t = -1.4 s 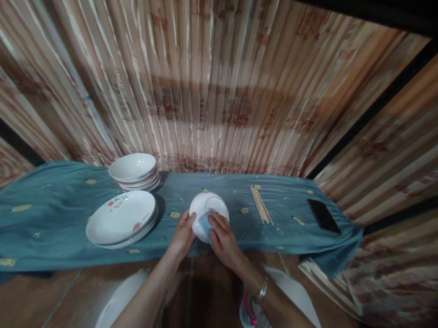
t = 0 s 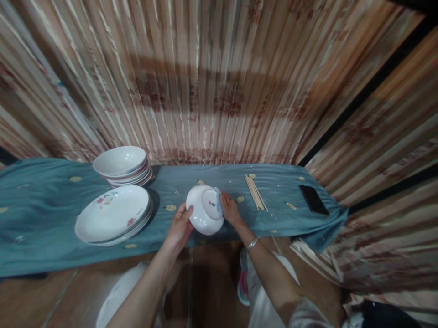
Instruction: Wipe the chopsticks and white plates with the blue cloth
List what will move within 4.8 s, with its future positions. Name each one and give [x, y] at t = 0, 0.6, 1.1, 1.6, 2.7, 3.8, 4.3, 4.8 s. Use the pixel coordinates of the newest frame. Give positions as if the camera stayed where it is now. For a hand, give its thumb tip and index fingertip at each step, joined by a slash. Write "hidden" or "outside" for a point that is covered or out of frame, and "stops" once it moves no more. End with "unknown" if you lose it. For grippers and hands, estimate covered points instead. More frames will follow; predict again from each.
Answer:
blue cloth: [219, 200] [218, 206] [208, 221] [193, 223] [189, 206] [202, 191] [212, 199] [221, 208]
left hand: [197, 206]/[194, 203] [189, 206]/[185, 205] [187, 206]/[185, 204] [185, 208]/[188, 204] [184, 203]/[195, 198] [197, 206]/[198, 205] [193, 207]/[193, 207] [184, 210]/[182, 208]
right hand: [222, 195]/[217, 190] [219, 213]/[221, 200] [206, 233]/[212, 213] [199, 233]/[190, 220] [192, 211]/[187, 199] [198, 187]/[195, 190] unknown

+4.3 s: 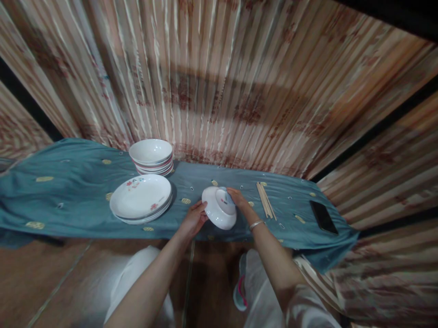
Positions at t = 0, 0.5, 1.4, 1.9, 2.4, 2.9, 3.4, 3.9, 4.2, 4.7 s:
white plate with flower pattern: [219, 207] [214, 207] [210, 209] [210, 209] [210, 210] [212, 209] [211, 209] stops
blue cloth: [225, 198] [232, 208] [202, 217] [192, 211] [198, 194] [217, 196] [228, 209] [215, 231] [208, 227] [200, 211]
left hand: [210, 202]/[209, 202] [201, 203]/[199, 201] [199, 205]/[200, 204] [193, 201]/[196, 202] [197, 202]/[198, 203] [199, 205]/[199, 203] [199, 205]/[197, 204] [198, 206]/[198, 205] stops

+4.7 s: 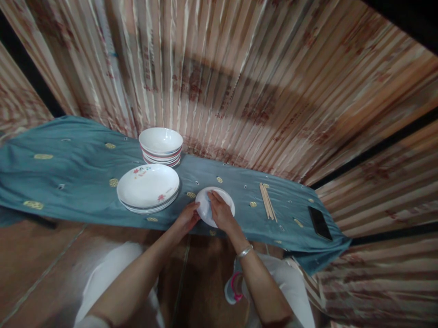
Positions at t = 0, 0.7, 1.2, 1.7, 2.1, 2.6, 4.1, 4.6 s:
blue cloth: [206, 206] [221, 201] [221, 217] [203, 213] [202, 201] [208, 192] [226, 220] [207, 215]
right hand: [212, 204]/[207, 192] [225, 206]/[220, 195] [226, 219]/[219, 207] [210, 216]/[201, 205] [206, 200]/[198, 194] [211, 189]/[203, 187] [223, 219]/[233, 209] [207, 227]/[210, 209]

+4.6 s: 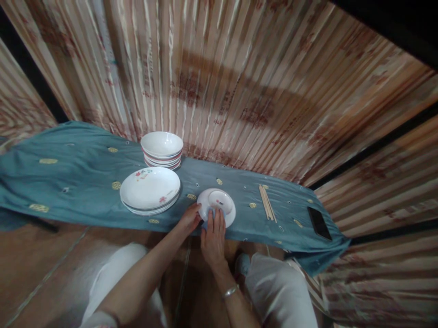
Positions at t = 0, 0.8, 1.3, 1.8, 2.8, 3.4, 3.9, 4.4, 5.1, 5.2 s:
white plate with flower pattern: [216, 208] [235, 191] [238, 196] [234, 199] [230, 200] stops
blue cloth: [207, 216] [248, 196] [251, 207] [250, 209] [246, 208] [235, 194] [218, 189] hidden hidden hidden
left hand: [206, 204]/[206, 204] [214, 195]/[214, 195] [216, 196]/[215, 196] [223, 202]/[221, 199] [218, 206]/[215, 196] [218, 207]/[216, 195] [217, 206]/[216, 195] [213, 210]/[213, 197] [217, 205]/[213, 195] [218, 204]/[214, 195]
right hand: [207, 228]/[211, 210] [249, 202]/[249, 189] [255, 200]/[251, 198] [255, 201]/[249, 205] [251, 205]/[247, 200] [240, 189]/[235, 191] [222, 188]/[216, 184] [215, 203]/[205, 194] [248, 221]/[239, 210] [249, 216]/[242, 206]

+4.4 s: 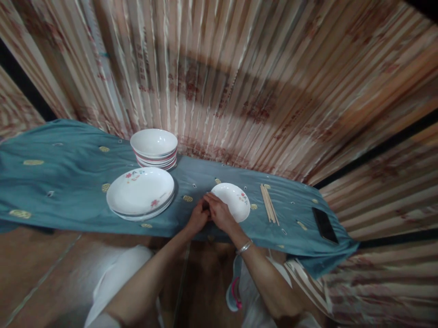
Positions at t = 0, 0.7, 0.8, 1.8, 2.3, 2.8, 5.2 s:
white plate with flower pattern: [230, 203] [230, 203] [228, 202] [243, 193] [245, 185] [247, 179] [251, 181]
blue cloth: hidden hidden hidden [248, 217] [249, 207] [249, 200] [174, 224]
left hand: [210, 213]/[211, 199] [215, 207]/[211, 196] [215, 207]/[211, 196] [234, 206]/[227, 190] [241, 205]/[236, 193] [241, 207]/[237, 196] unknown
right hand: [212, 205]/[202, 196] [248, 225]/[238, 213] [249, 220]/[242, 209] [249, 204]/[247, 211] unknown

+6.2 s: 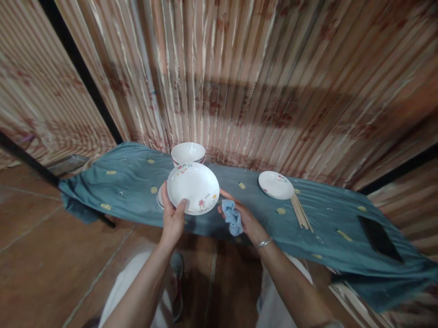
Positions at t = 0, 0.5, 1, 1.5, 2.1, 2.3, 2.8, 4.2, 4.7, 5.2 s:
white plate with flower pattern: [193, 189] [239, 209] [243, 209] stops
blue cloth: [232, 217] [246, 211] [249, 211] [246, 200] [227, 194] [227, 202] [245, 221] [234, 210] [251, 217] [250, 201]
left hand: [185, 198]/[165, 181] [231, 209]/[220, 195] [236, 205]/[225, 194] [229, 199]/[225, 195] [227, 200]/[226, 196] [224, 198]/[229, 195] [232, 199]/[227, 193] stops
right hand: [227, 202]/[218, 192] [251, 199]/[248, 194] [253, 213]/[247, 208] [249, 201]/[245, 198] [230, 201]/[226, 195] [229, 206]/[224, 204] [249, 224]/[243, 223] [240, 214]/[232, 212] [257, 222]/[251, 221] [255, 205]/[249, 194]

